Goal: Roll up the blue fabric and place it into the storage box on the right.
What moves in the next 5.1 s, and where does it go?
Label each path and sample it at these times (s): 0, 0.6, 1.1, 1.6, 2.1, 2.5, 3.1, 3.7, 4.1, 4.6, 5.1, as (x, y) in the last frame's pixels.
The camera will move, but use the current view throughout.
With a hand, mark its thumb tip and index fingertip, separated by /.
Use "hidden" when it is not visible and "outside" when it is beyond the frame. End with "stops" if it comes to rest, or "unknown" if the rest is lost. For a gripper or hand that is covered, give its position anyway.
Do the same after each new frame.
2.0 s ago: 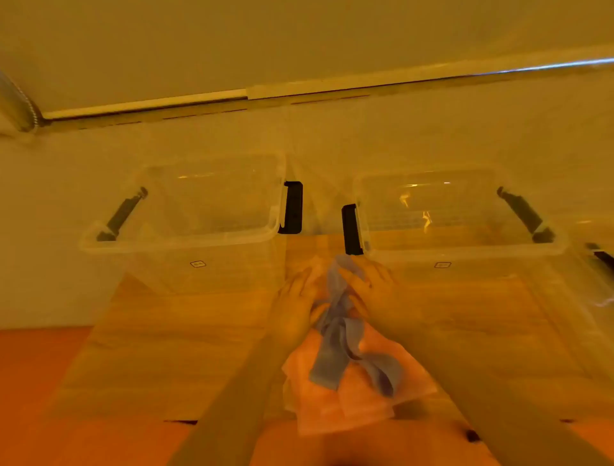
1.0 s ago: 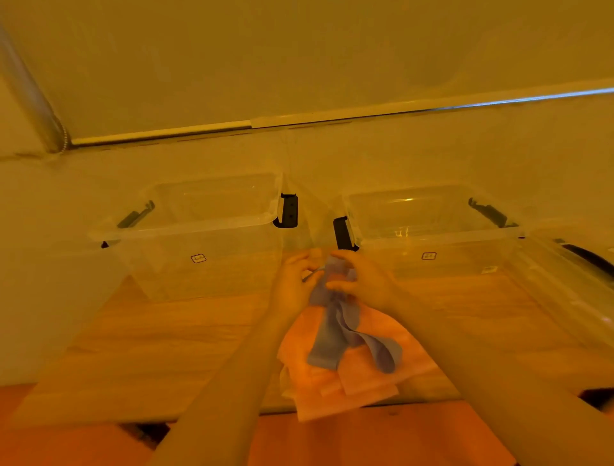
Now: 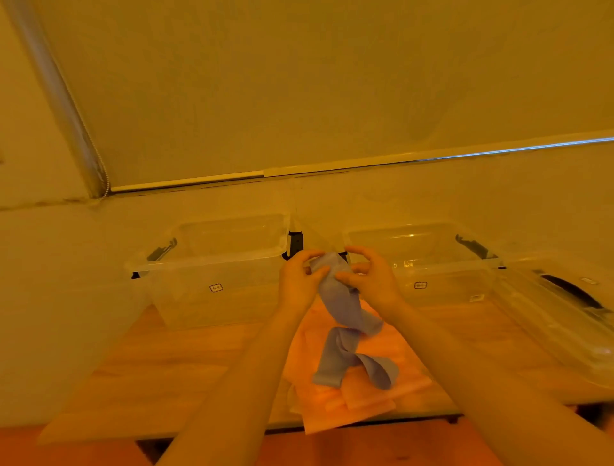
blue fabric band: (343, 300) (434, 285) (478, 297) (464, 345) stops
blue fabric band: (351, 358) (351, 358) (351, 358) (351, 358) (351, 358) (345, 358) (355, 347) (386, 298) (458, 275) (479, 327) (472, 328)
left hand: (324, 268)/(321, 253) (410, 221)/(412, 208) (452, 258)/(454, 247) (438, 302)/(436, 295) (355, 302)/(357, 289) (322, 336)/(320, 321) (339, 327)/(333, 311) (367, 278)/(365, 258) (438, 251)/(438, 231) (455, 312)/(458, 296) (447, 314)/(450, 299)
right hand: (337, 273)/(343, 251) (428, 227)/(430, 217) (473, 265)/(473, 259) (459, 306)/(459, 300) (404, 307)/(406, 296) (362, 363)/(354, 336) (367, 325)/(362, 307) (393, 279)/(395, 258) (470, 252)/(474, 233) (481, 321)/(487, 310) (489, 325)/(494, 309)

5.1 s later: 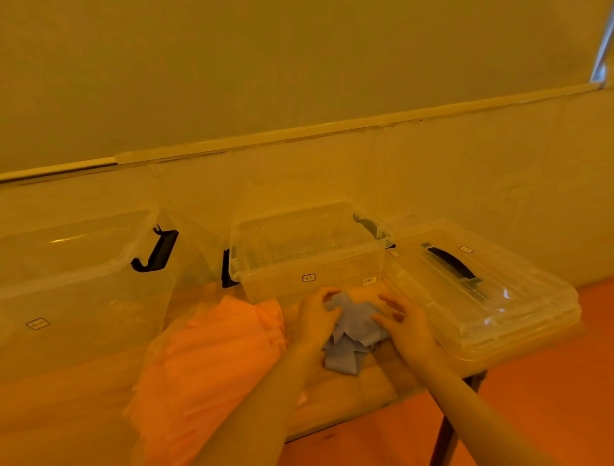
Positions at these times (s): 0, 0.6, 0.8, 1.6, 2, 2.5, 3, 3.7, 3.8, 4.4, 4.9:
blue fabric band: (357, 322) (348, 329) (350, 328) (334, 321) (272, 310) (134, 328) (4, 314) (58, 331) (59, 339) (65, 350) (68, 348)
left hand: (335, 308)/(339, 291) (320, 326)/(317, 310) (335, 327)/(331, 309) (329, 284)/(330, 278) (283, 245)/(280, 244) (182, 231)/(179, 223) (107, 189)/(103, 182) (147, 215)/(146, 211) (146, 220)/(147, 216) (149, 233)/(156, 228) (150, 236)/(160, 229)
right hand: (374, 315)/(379, 296) (391, 343)/(376, 316) (386, 342)/(377, 319) (351, 283)/(352, 269) (304, 246)/(308, 230) (199, 228)/(206, 209) (135, 190)/(140, 174) (168, 217)/(166, 210) (170, 222)/(167, 215) (173, 233)/(167, 224) (170, 237)/(162, 227)

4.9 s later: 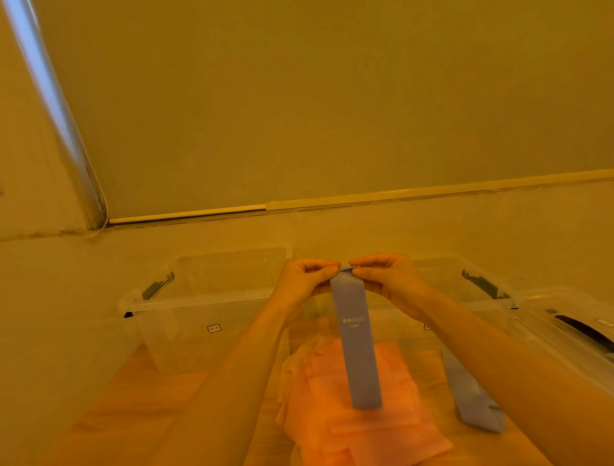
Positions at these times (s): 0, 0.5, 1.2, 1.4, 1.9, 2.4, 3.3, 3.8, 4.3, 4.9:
blue fabric band: (357, 338) (359, 339) (353, 337) (357, 335) (352, 324) (368, 329) (358, 327) (375, 327) (360, 318) (360, 315)
left hand: (337, 269)/(338, 264) (338, 268)/(339, 267) (338, 269)/(338, 261) (339, 268)/(338, 264) (341, 266)/(343, 260) (343, 260)/(346, 262) (346, 264)/(350, 260) (347, 263)/(352, 266) (349, 270)/(350, 262) (349, 269)/(351, 262)
right hand: (353, 271)/(350, 263) (353, 268)/(352, 261) (355, 264)/(353, 260) (355, 268)/(354, 260) (359, 267)/(359, 256) (363, 264)/(361, 257) (364, 272)/(363, 261) (367, 269)/(366, 262) (365, 271)/(364, 266) (367, 271)/(365, 267)

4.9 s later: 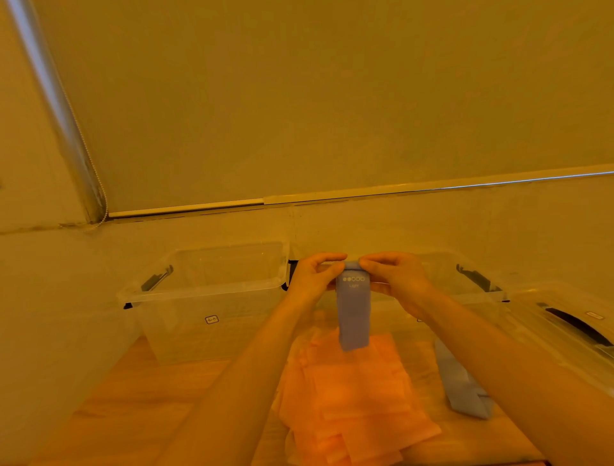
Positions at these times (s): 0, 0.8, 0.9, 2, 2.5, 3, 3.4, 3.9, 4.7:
blue fabric band: (353, 306) (365, 302) (361, 306) (356, 300) (362, 298) (363, 302) (361, 296) (356, 293) (363, 294)

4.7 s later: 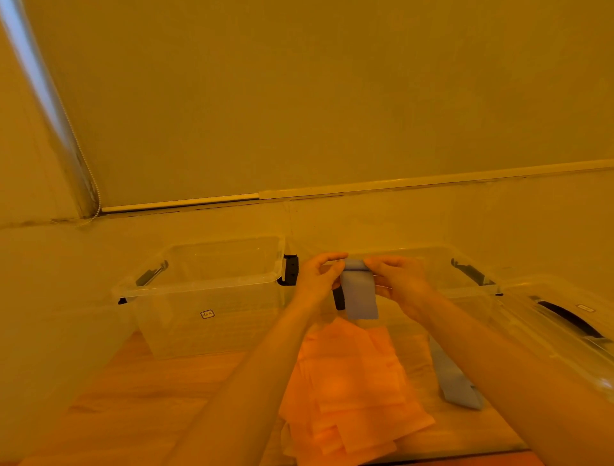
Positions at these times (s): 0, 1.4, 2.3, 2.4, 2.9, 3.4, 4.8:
blue fabric band: (359, 288) (355, 275) (359, 267) (361, 268) (378, 267) (386, 259) hidden
left hand: (343, 259)/(346, 252) (338, 257)/(341, 259) (345, 262)/(345, 258) (347, 263)/(347, 258) (363, 269)/(363, 261) (373, 261)/(373, 254) unknown
right hand: (364, 260)/(360, 260) (363, 263)/(363, 258) (369, 268)/(373, 255) (371, 269)/(374, 258) (390, 265)/(392, 259) (396, 257)/(398, 254) unknown

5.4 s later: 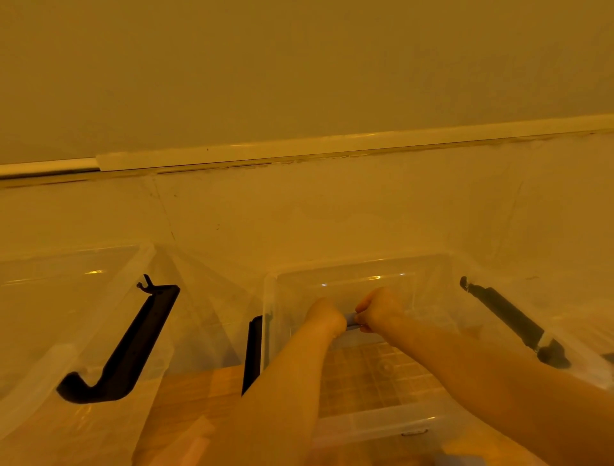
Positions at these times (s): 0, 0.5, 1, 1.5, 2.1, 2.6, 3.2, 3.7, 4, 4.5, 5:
blue fabric band: (460, 461) (460, 461) (460, 461) (460, 461) (435, 438) (429, 437) (420, 406) (319, 382) (300, 398) (297, 436) (285, 423)
right hand: (361, 318)/(358, 313) (362, 304)/(366, 294) (421, 296)/(430, 276) outside outside outside outside outside/(319, 465) unknown

